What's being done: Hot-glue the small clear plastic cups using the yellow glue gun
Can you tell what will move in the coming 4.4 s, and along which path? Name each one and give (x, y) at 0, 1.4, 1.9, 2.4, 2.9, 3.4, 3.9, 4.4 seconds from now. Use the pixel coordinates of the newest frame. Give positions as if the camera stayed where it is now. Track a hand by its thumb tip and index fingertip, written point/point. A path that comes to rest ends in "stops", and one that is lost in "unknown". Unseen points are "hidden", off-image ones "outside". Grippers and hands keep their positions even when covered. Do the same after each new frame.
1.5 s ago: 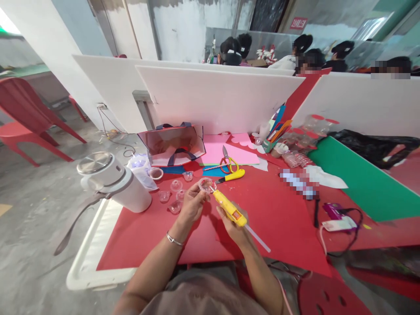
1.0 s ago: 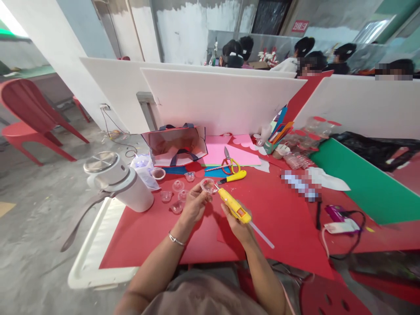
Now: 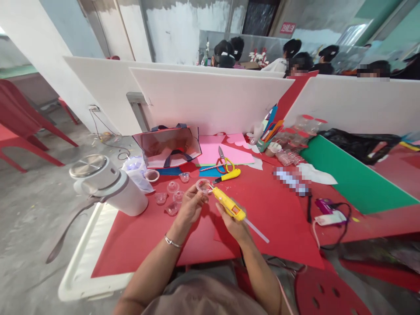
yellow hot glue gun: (229, 203) (225, 206) (228, 204) (228, 203) (220, 202) (220, 196) (220, 194) (229, 200)
small clear plastic cup: (203, 186) (204, 185) (204, 186) (203, 185) (197, 182) (196, 180) (198, 181) (209, 182)
left hand: (203, 191)/(204, 183) (204, 192)/(204, 182) (204, 191)/(204, 182) (204, 191)/(204, 182) (197, 186)/(199, 179) (197, 184)/(195, 176) (200, 185)/(195, 177) (211, 189)/(206, 181)
right hand: (217, 205)/(221, 212) (217, 207)/(219, 213) (217, 206)/(219, 211) (218, 204)/(218, 208) (209, 203)/(211, 206) (209, 198)/(210, 199) (210, 196)/(210, 198) (221, 200)/(221, 205)

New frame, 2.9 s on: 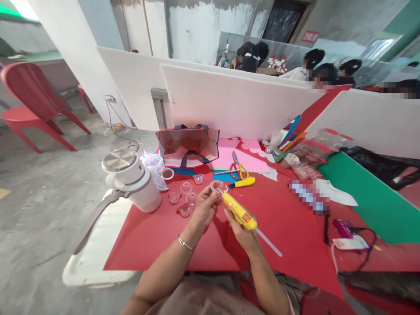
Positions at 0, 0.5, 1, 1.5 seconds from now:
yellow hot glue gun: (239, 211) (239, 205) (239, 203) (248, 210)
small clear plastic cup: (217, 187) (216, 185) (217, 186) (228, 189)
left hand: (219, 192)/(218, 185) (217, 190)/(214, 181) (219, 191)/(213, 181) (231, 197)/(224, 187)
right hand: (228, 211)/(229, 214) (227, 205)/(228, 207) (228, 204)/(227, 205) (239, 209)/(238, 214)

